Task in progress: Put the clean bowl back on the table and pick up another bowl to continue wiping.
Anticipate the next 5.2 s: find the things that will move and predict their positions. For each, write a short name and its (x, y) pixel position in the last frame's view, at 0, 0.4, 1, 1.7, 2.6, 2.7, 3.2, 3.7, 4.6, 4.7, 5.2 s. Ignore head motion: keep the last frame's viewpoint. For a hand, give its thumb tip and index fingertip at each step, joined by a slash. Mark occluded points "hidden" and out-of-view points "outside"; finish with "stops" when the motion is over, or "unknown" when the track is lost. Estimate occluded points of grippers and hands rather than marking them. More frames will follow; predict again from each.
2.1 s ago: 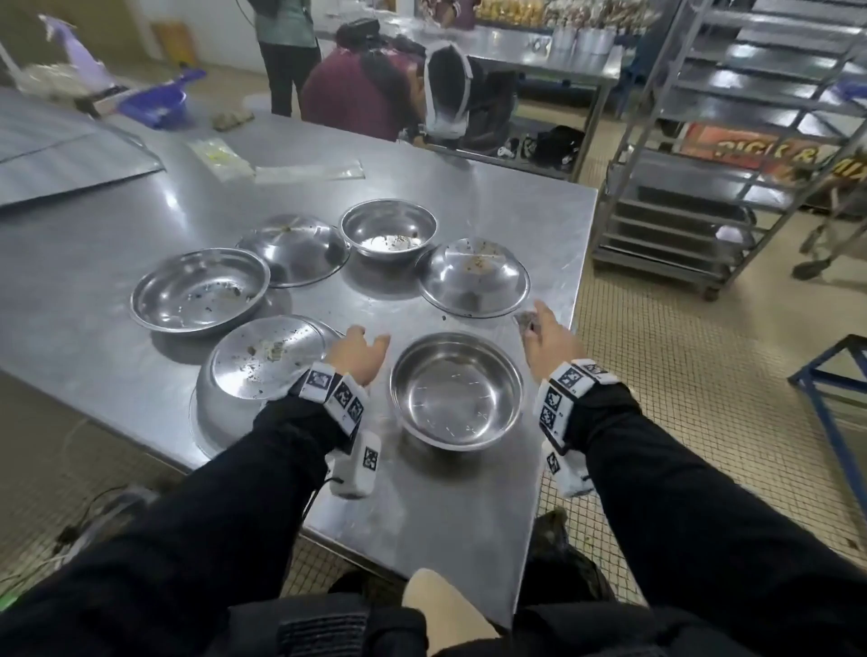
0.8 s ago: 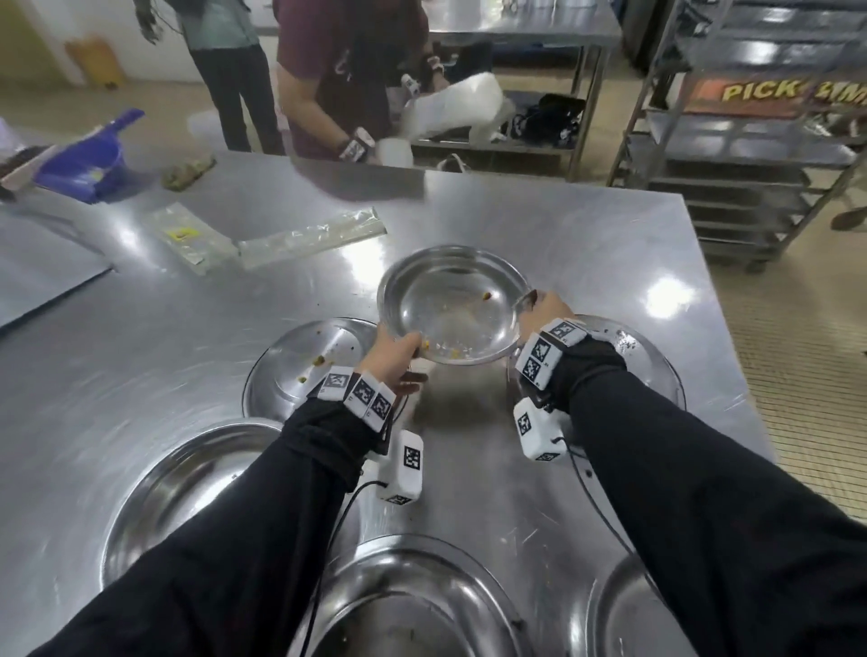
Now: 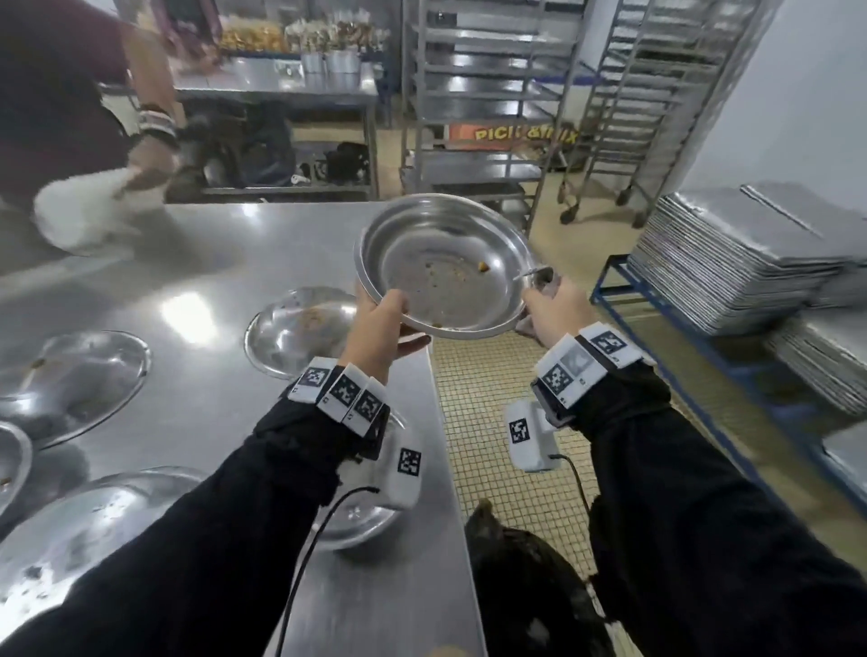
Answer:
small stainless steel bowl: (446, 265) (541, 380) (587, 427) (606, 389) (601, 388) (586, 378) (570, 368) (574, 364) (570, 403) (570, 387) (534, 352)
small gray-brown cloth: (536, 280) (624, 428) (552, 411) (593, 397) (547, 397) (537, 409) (598, 405) (570, 406) (647, 374) (655, 380) (620, 395)
left hand: (411, 302)/(409, 295) (504, 361)/(493, 362) (553, 390)/(553, 378) (579, 355)/(579, 343) (568, 349)/(567, 345) (555, 343)/(552, 338) (543, 350)/(528, 326) (539, 345)/(531, 325) (536, 359)/(541, 363) (542, 367)/(525, 345) (513, 381)/(487, 368)
right hand: (539, 292)/(541, 297) (627, 406)/(618, 400) (557, 433)/(541, 407) (611, 423)/(590, 401) (563, 421)/(540, 406) (563, 441)/(540, 429) (599, 419)/(590, 394) (566, 432)/(553, 405) (642, 382)/(643, 381) (644, 388)/(644, 385) (620, 396)/(611, 393)

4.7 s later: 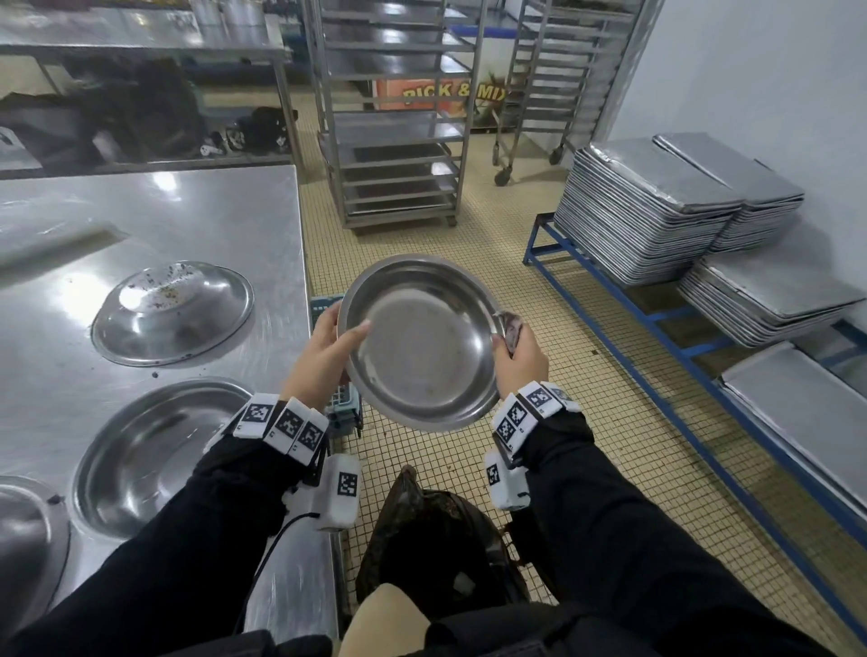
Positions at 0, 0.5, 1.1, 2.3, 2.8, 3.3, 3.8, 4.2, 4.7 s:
small stainless steel bowl: (423, 343) (383, 310) (386, 344) (394, 385) (389, 356) (358, 368) (378, 370) (385, 359) (392, 393)
small gray-brown cloth: (508, 328) (472, 346) (370, 380) (473, 335) (482, 358) (443, 382) (394, 403) (361, 404) (465, 342)
left hand: (373, 324)/(364, 302) (345, 342)/(332, 332) (323, 330)/(330, 319) (331, 345)/(338, 338) (349, 400)/(326, 335) (304, 355)/(304, 330) (324, 344)/(333, 318) (332, 336)/(341, 311) (335, 342)/(353, 346)
right hand: (497, 336)/(500, 334) (469, 347)/(467, 345) (364, 419)/(364, 383) (461, 347)/(470, 344) (469, 368)/(470, 371) (427, 395)/(434, 379) (379, 438)/(383, 412) (357, 433)/(350, 413) (452, 356)/(464, 326)

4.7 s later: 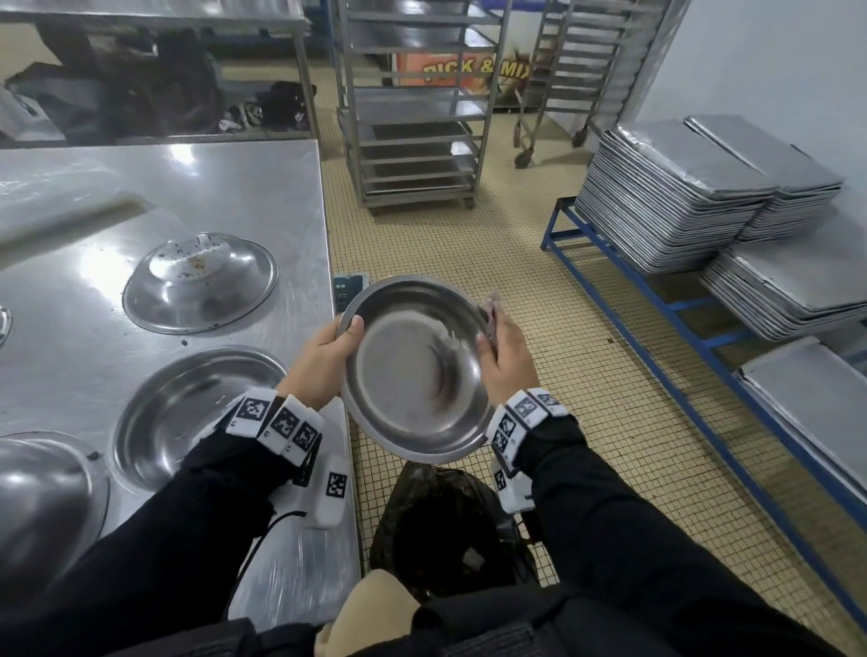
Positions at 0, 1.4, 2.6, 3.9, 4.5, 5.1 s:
small stainless steel bowl: (417, 367) (377, 331) (401, 362) (406, 321) (408, 324) (424, 330)
small gray-brown cloth: (490, 320) (353, 378) (478, 321) (501, 345) (511, 325) (527, 326)
left hand: (364, 314)/(381, 319) (315, 312)/(323, 300) (326, 313)/(356, 335) (342, 335)/(360, 342) (336, 321)/(374, 328) (353, 300)/(357, 295)
right hand: (477, 333)/(490, 304) (361, 417)/(355, 389) (461, 329)/(467, 312) (486, 333)/(493, 336) (494, 316)/(499, 320) (512, 325)/(512, 324)

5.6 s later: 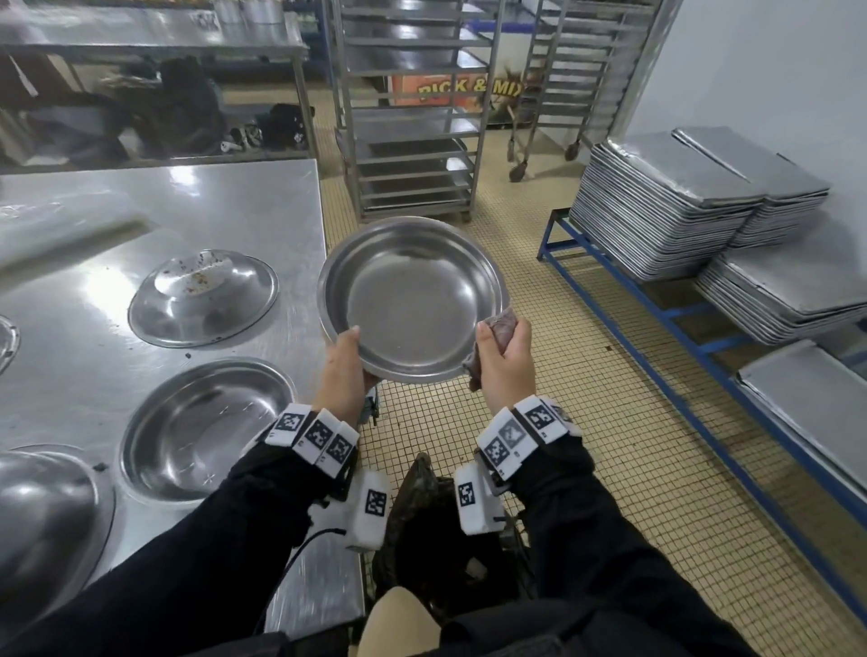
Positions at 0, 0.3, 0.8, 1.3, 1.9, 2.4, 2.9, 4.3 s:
small stainless steel bowl: (413, 299) (412, 294) (409, 363) (410, 315) (436, 348) (437, 347) (443, 341) (423, 354)
small gray-brown cloth: (496, 335) (485, 344) (496, 330) (476, 369) (499, 344) (506, 327) (475, 289) (464, 295)
left hand: (362, 329)/(384, 337) (397, 345)/(394, 338) (345, 331)/(356, 306) (357, 325)/(369, 333) (394, 309)/(377, 314) (382, 316)/(388, 334) (386, 309)/(404, 323) (359, 314)/(382, 331)
right hand: (483, 325)/(496, 316) (474, 335)/(489, 323) (484, 328)/(485, 321) (476, 359)/(499, 328) (491, 333)/(492, 337) (504, 338)/(520, 297) (465, 323)/(480, 280) (464, 311)/(475, 278)

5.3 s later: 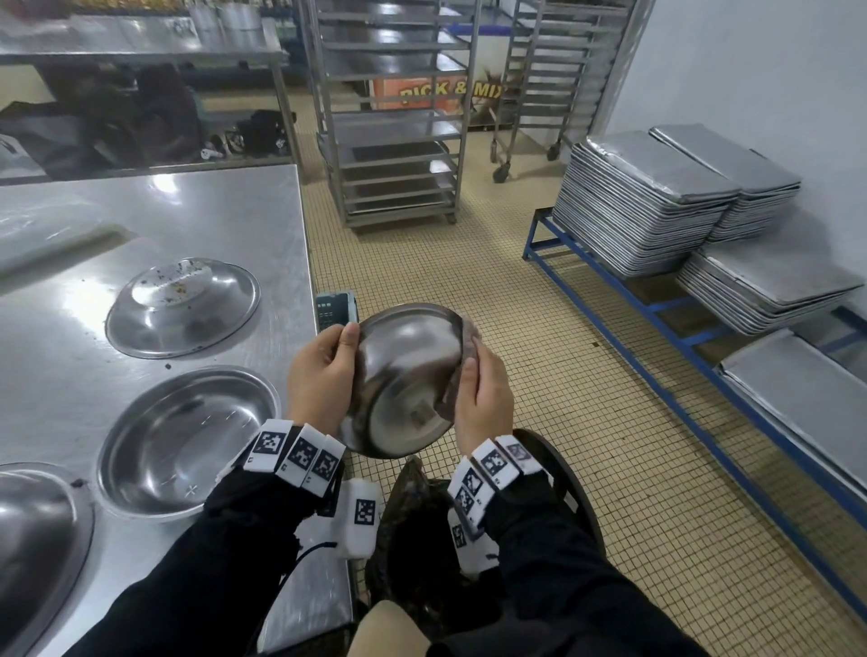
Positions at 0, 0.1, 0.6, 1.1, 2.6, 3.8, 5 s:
small stainless steel bowl: (405, 379) (404, 376) (423, 382) (439, 405) (427, 386) (397, 395) (421, 384)
small gray-brown cloth: (465, 355) (451, 332) (492, 362) (504, 350) (496, 334) (432, 326) (508, 364)
left hand: (353, 327)/(360, 361) (358, 326)/(366, 356) (364, 322)/(372, 359) (401, 358)/(410, 354) (376, 326)/(378, 370) (373, 328)/(377, 367) (337, 336)/(355, 339)
right hand: (468, 356)/(470, 336) (440, 360)/(447, 331) (512, 356)/(498, 340) (496, 344)/(488, 353) (500, 335)/(485, 334) (421, 356)/(429, 326) (510, 356)/(493, 361)

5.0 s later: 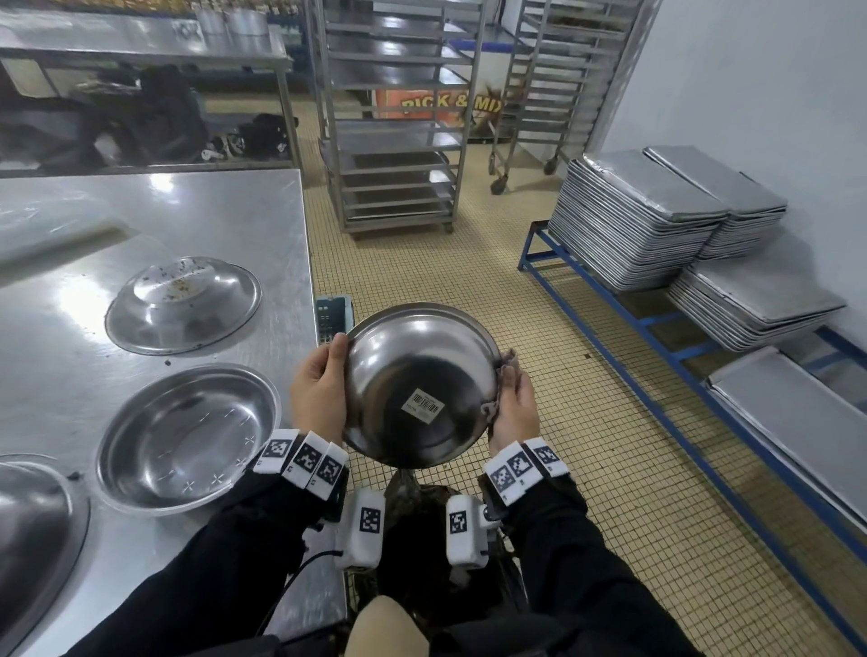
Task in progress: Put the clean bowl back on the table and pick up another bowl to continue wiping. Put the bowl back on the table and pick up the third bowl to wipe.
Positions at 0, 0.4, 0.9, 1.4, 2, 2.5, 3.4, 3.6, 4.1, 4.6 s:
small stainless steel bowl: (421, 386) (447, 428) (422, 413) (422, 368) (430, 376) (440, 401) (382, 331) (293, 308) (16, 289) outside
small gray-brown cloth: (505, 370) (487, 356) (460, 340) (479, 338) (508, 365) (493, 339) (447, 389) (378, 361) (139, 275) hidden
left hand: (341, 336)/(359, 341) (433, 368)/(435, 354) (405, 345)/(409, 371) (367, 320)/(378, 355) (359, 322)/(372, 359) (407, 351)/(408, 365) (323, 357)/(299, 314) (219, 343)/(196, 303) outside outside
right hand: (508, 362)/(491, 367) (480, 359)/(478, 364) (440, 374)/(444, 350) (467, 361)/(480, 327) (514, 362)/(499, 363) (488, 338)/(490, 348) (435, 372)/(434, 359) (364, 342)/(363, 337) (95, 285)/(131, 281) (68, 348)/(115, 326)

